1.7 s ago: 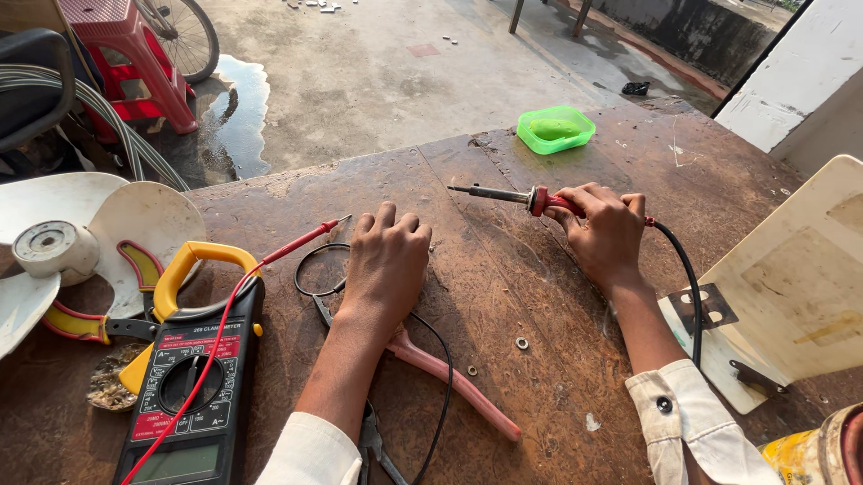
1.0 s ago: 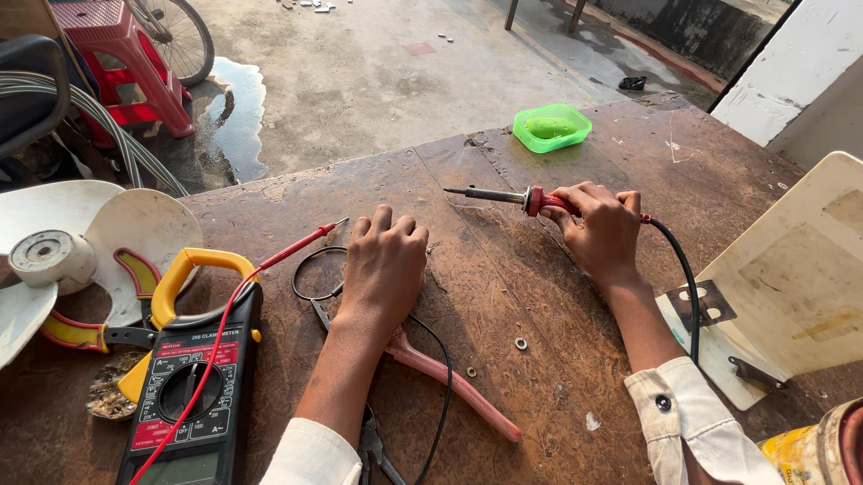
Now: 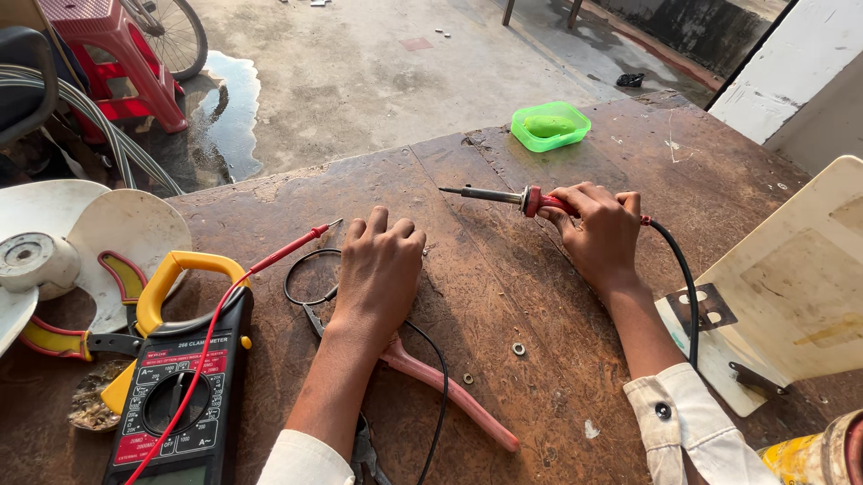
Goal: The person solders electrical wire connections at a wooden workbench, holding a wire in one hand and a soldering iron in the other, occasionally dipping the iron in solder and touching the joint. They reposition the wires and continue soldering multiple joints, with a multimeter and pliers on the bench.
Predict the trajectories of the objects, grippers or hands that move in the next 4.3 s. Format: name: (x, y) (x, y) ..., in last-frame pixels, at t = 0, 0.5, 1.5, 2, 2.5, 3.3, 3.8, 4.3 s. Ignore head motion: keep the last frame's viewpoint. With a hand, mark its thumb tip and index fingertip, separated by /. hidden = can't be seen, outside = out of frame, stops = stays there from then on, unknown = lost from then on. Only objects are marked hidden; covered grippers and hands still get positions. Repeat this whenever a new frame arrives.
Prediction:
left hand: (406, 247)/(407, 253) (406, 248)/(408, 254) (426, 238)/(421, 236) (426, 250)/(427, 246) (437, 250)/(434, 242) (439, 248)/(437, 242) (439, 249)/(435, 245) (437, 245)/(427, 243)
right hand: (539, 212)/(553, 196) (541, 211)/(555, 194) (540, 216)/(545, 201) (538, 203)/(539, 197) (450, 251)/(454, 236) (448, 252)/(453, 230) (445, 252)/(450, 226) (449, 251)/(461, 205)

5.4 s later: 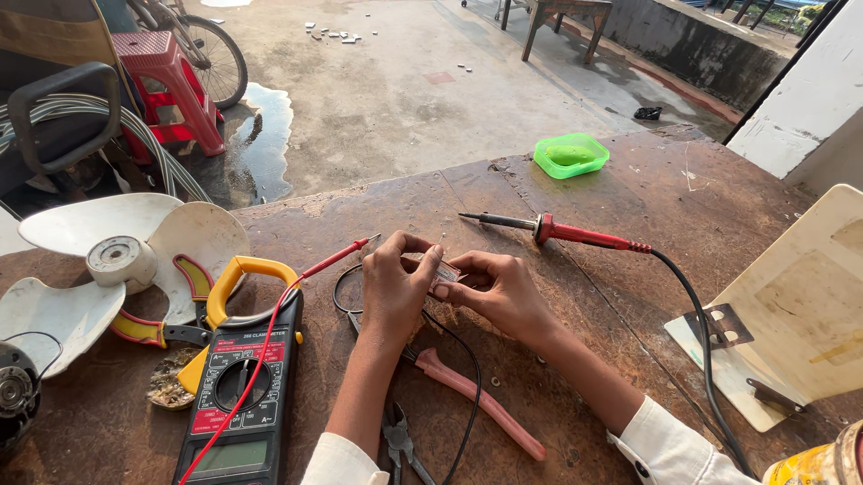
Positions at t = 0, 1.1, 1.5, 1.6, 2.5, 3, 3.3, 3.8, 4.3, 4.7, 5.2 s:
small black box capacitor with wire leads: (442, 275) (440, 282) (452, 265) (456, 262) (456, 269) (452, 266) (462, 263) (459, 259) (471, 267) (469, 270) (504, 231)
left hand: (438, 248)/(430, 250) (431, 239)/(430, 248) (436, 242)/(436, 243) (445, 244)/(442, 240) (461, 268)/(453, 245) (461, 259)/(453, 245) (470, 252)/(464, 240) (466, 252)/(459, 238) (466, 248)/(460, 239) (465, 250)/(461, 241) (348, 239)/(351, 230)
right hand: (442, 289)/(447, 267) (438, 299)/(445, 265) (451, 283)/(454, 252) (457, 278)/(459, 247) (463, 292)/(460, 247) (461, 295)/(461, 244) (473, 293)/(469, 240) (473, 283)/(465, 238) (466, 285)/(458, 240) (463, 287)/(463, 238) (499, 245)/(515, 216)

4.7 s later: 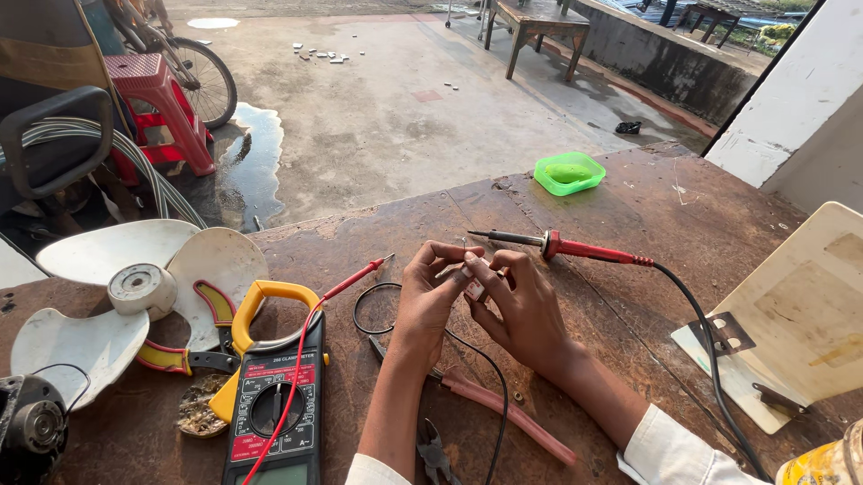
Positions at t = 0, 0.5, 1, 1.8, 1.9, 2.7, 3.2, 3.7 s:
small black box capacitor with wire leads: (477, 286) (509, 247) (467, 288) (467, 283) (464, 279) (473, 274) (474, 264) (479, 273)
left hand: (472, 266)/(467, 257) (358, 259)/(360, 250) (417, 306)/(399, 292) (416, 299)/(405, 290) (420, 295)/(406, 287) (411, 293)/(385, 267) (416, 273)/(377, 250) (425, 278)/(387, 261)
right hand: (471, 302)/(471, 255) (503, 260)/(518, 232) (469, 304)/(478, 272) (466, 300)/(473, 264) (466, 297)/(471, 263) (457, 292)/(486, 265) (469, 282)/(485, 254) (543, 231)/(517, 254)

